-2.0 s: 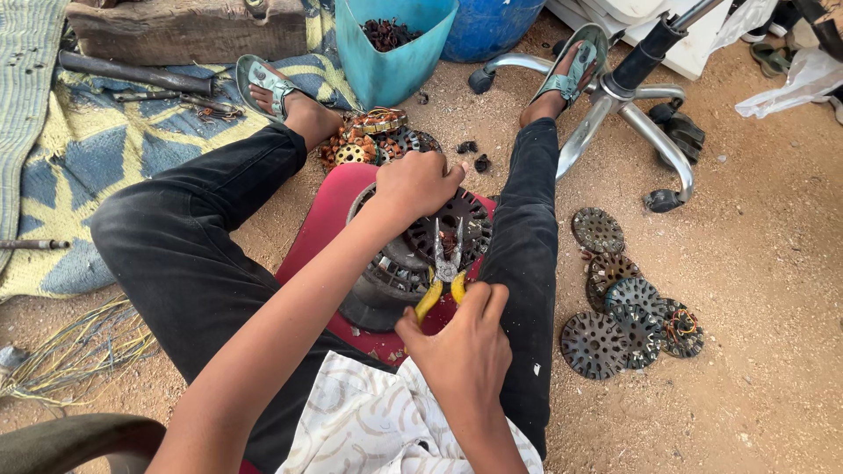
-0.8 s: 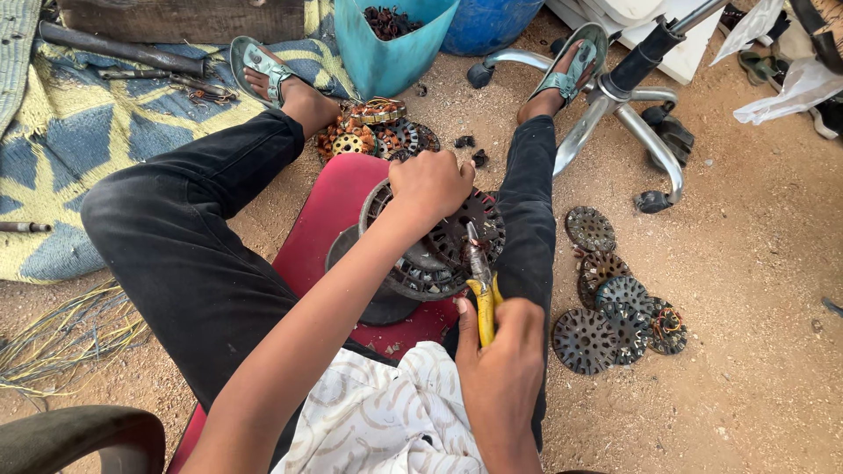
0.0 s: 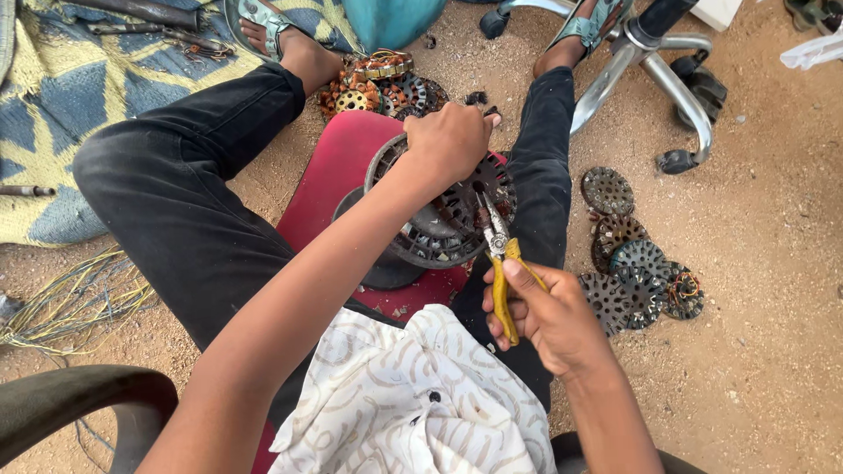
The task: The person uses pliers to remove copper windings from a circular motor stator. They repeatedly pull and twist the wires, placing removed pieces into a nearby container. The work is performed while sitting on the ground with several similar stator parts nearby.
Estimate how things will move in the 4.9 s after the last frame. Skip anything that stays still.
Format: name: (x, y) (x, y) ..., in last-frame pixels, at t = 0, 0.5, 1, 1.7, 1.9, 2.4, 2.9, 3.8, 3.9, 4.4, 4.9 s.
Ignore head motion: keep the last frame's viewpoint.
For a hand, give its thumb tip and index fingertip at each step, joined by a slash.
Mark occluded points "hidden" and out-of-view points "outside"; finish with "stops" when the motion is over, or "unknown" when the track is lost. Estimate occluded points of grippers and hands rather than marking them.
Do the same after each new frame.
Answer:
yellow-handled pliers: (499, 248) (484, 244) (535, 246) (539, 219) (534, 219) (508, 289) (493, 327) (492, 323) (490, 318) (467, 286) (447, 225)
dark slotted stator with copper remnants: (474, 194) (456, 191) (513, 195) (478, 145) (476, 143) (432, 123) (425, 161) (419, 187) (419, 183) (387, 156) (368, 115)
left hand: (496, 120)/(472, 140) (480, 124)/(456, 141) (497, 133)/(497, 113) (488, 231)/(455, 67) (497, 226)/(447, 61) (462, 212)/(395, 33) (457, 231)/(355, 81) (393, 250)/(428, 146) (384, 253)/(431, 152) (384, 246)/(381, 52) (403, 200)/outside
right hand: (512, 265)/(490, 285) (495, 294)/(478, 278) (516, 307)/(511, 272) (563, 281)/(523, 260) (554, 277)/(511, 256) (524, 325)/(493, 340) (521, 360)/(479, 368) (536, 324)/(463, 311) (529, 314)/(461, 324) (487, 294)/(451, 320) (440, 245)/(457, 223)

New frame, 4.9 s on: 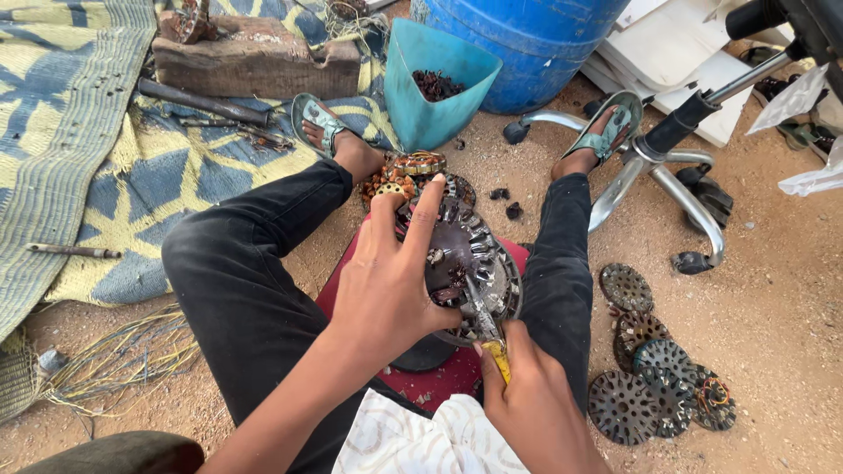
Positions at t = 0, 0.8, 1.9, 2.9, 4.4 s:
yellow-handled pliers: (490, 336) (476, 359) (508, 337) (510, 352) (488, 367)
dark slotted stator with copper remnants: (441, 253) (443, 275) (417, 246) (437, 250) (436, 281)
left hand: (459, 316)/(439, 177) (422, 322)/(469, 238) (433, 297)/(392, 174) (412, 273)/(415, 209) (454, 341)/(413, 211)
right hand: (484, 354)/(498, 334) (504, 379)/(468, 365) (495, 365)/(503, 346) (510, 394)/(495, 371) (496, 416)/(492, 400)

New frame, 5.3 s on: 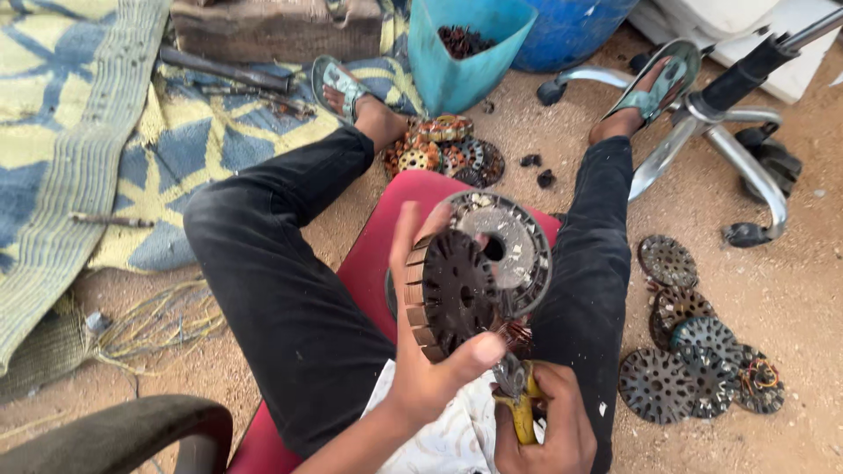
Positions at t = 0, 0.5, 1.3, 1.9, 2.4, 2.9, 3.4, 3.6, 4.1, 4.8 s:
yellow-handled pliers: (514, 382) (478, 415) (502, 350) (493, 339) (522, 346) (514, 347) (520, 336) (519, 332) (519, 325) (513, 340)
dark slotted stator with copper remnants: (454, 295) (482, 298) (452, 234) (503, 190) (466, 233) (459, 240) (459, 242) (462, 246) (464, 253) (497, 253)
left hand: (495, 369)/(405, 216) (455, 326)/(510, 213) (458, 246)/(440, 155) (493, 170)/(491, 113) (462, 238)/(451, 178) (456, 253)/(454, 199) (458, 258)/(444, 201) (467, 259)/(445, 200) (483, 287)/(440, 193) (529, 281)/(513, 193)
right hand: (503, 393)/(530, 362) outside/(464, 444) (486, 374)/(477, 356) (485, 393)/(481, 361) (501, 378)/(508, 359) (499, 375)/(515, 358) (506, 369)/(519, 350) (506, 364)/(521, 346) (506, 343)/(549, 341) (505, 363)/(484, 375)

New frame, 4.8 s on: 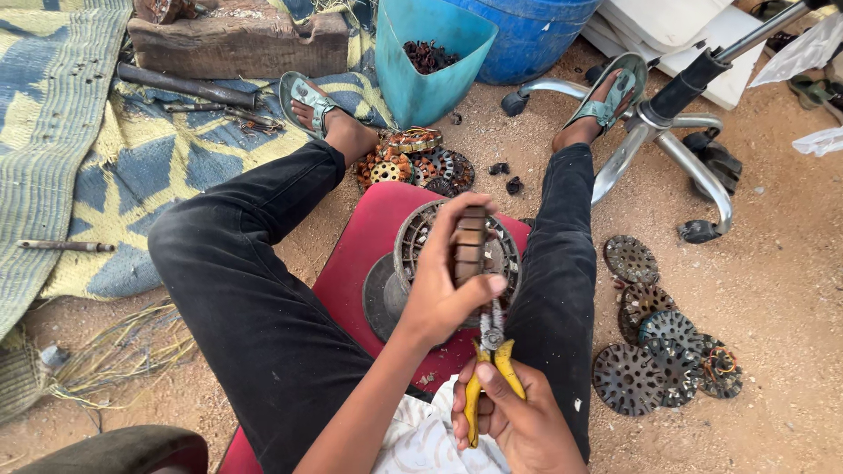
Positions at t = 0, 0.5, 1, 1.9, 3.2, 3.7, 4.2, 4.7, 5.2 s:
yellow-handled pliers: (491, 342) (507, 341) (510, 340) (527, 340) (533, 373) (513, 371) (595, 380) (528, 346) (528, 359)
dark slotted stator with copper remnants: (472, 257) (483, 256) (476, 260) (508, 264) (502, 273) (467, 249) (456, 238) (472, 250) (479, 254)
left hand: (504, 282)/(484, 198) (504, 300)/(485, 186) (504, 312)/(477, 189) (510, 375)/(496, 193) (518, 352)/(502, 209) (501, 317)/(444, 182) (490, 298)/(430, 169) (503, 306)/(450, 181) (512, 311)/(455, 186)
right hand: (485, 366)/(465, 379) (499, 371)/(487, 355) (510, 381)/(497, 366) (531, 376)/(508, 363) (546, 403)/(513, 411) (525, 436)/(489, 401) (580, 418)/(615, 398) (526, 376)/(531, 332) (521, 379)/(531, 339)

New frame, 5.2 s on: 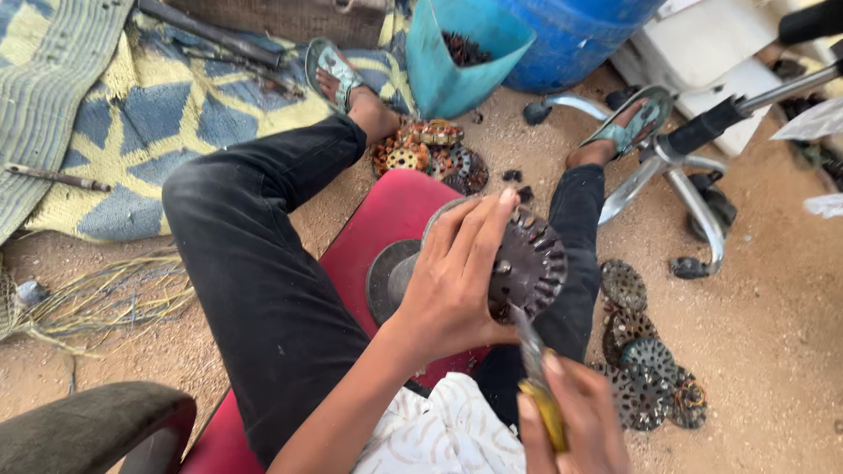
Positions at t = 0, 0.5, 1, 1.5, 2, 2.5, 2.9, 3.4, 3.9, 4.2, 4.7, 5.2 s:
yellow-handled pliers: (536, 371) (527, 366) (571, 409) (564, 434) (562, 420) (564, 413) (583, 414) (511, 373) (486, 376) (474, 359) (482, 369) (501, 365)
dark slotted stator with copper remnants: (511, 266) (515, 274) (515, 287) (520, 307) (524, 314) (525, 313) (522, 306) (474, 249) (452, 242) (448, 246) (448, 248) (485, 266)
left hand: (528, 323)/(505, 198) (530, 322)/(506, 205) (513, 347)/(529, 220) (493, 377)/(554, 241) (498, 383)/(561, 245) (500, 385)/(557, 240) (502, 382)/(543, 233) (487, 296)/(460, 180) (465, 287)/(444, 180) (450, 285)/(438, 180) (468, 300)/(432, 176) (508, 340)/(476, 198)
right hand: (525, 389)/(544, 353) (525, 401)/(544, 365) (562, 422)/(577, 386) (562, 451)/(569, 407) (557, 442)/(563, 397) (570, 448)/(573, 403) (588, 450)/(600, 406) (506, 416)/(494, 406) (487, 415)/(474, 391) (480, 406)/(468, 388) (492, 414)/(475, 407) (499, 394)/(494, 366)

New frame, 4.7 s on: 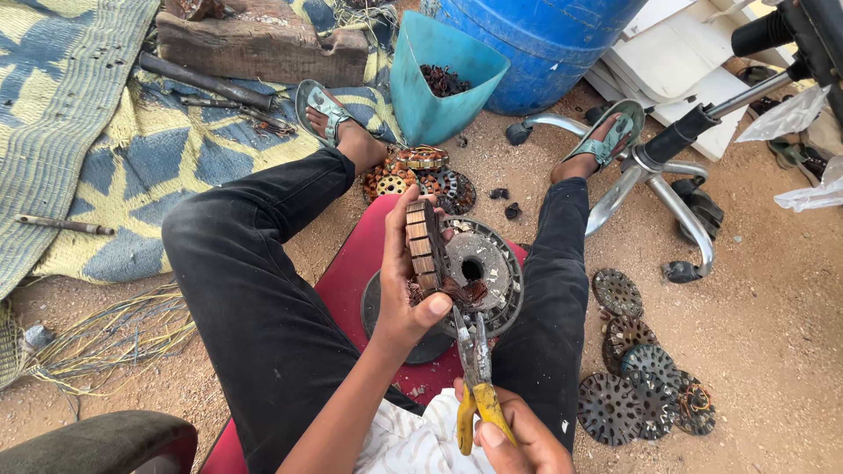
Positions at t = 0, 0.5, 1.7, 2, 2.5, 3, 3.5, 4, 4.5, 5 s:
yellow-handled pliers: (477, 375) (494, 369) (502, 381) (499, 384) (462, 413) (483, 405) (463, 384) (469, 378) (485, 359) (478, 372)
dark slotted stator with copper remnants: (428, 254) (465, 270) (461, 281) (461, 288) (480, 311) (483, 306) (440, 285) (429, 274) (433, 280) (456, 283)
left hand: (448, 298)/(411, 190) (493, 337)/(452, 207) (479, 298)/(452, 221) (479, 314)/(469, 213) (473, 342)/(500, 243) (456, 319)/(502, 250) (420, 313)/(446, 244) (426, 298)/(418, 213) (441, 322)/(444, 260) (461, 320)/(457, 224)
right hand: (490, 419)/(473, 415) (493, 396)/(488, 371) (497, 402)/(508, 409) (483, 394)/(523, 411) (442, 457)/(453, 430) outside/(462, 449) (466, 417)/(438, 415) (460, 411)/(459, 405) (470, 385)/(498, 378) (465, 396)/(474, 388)

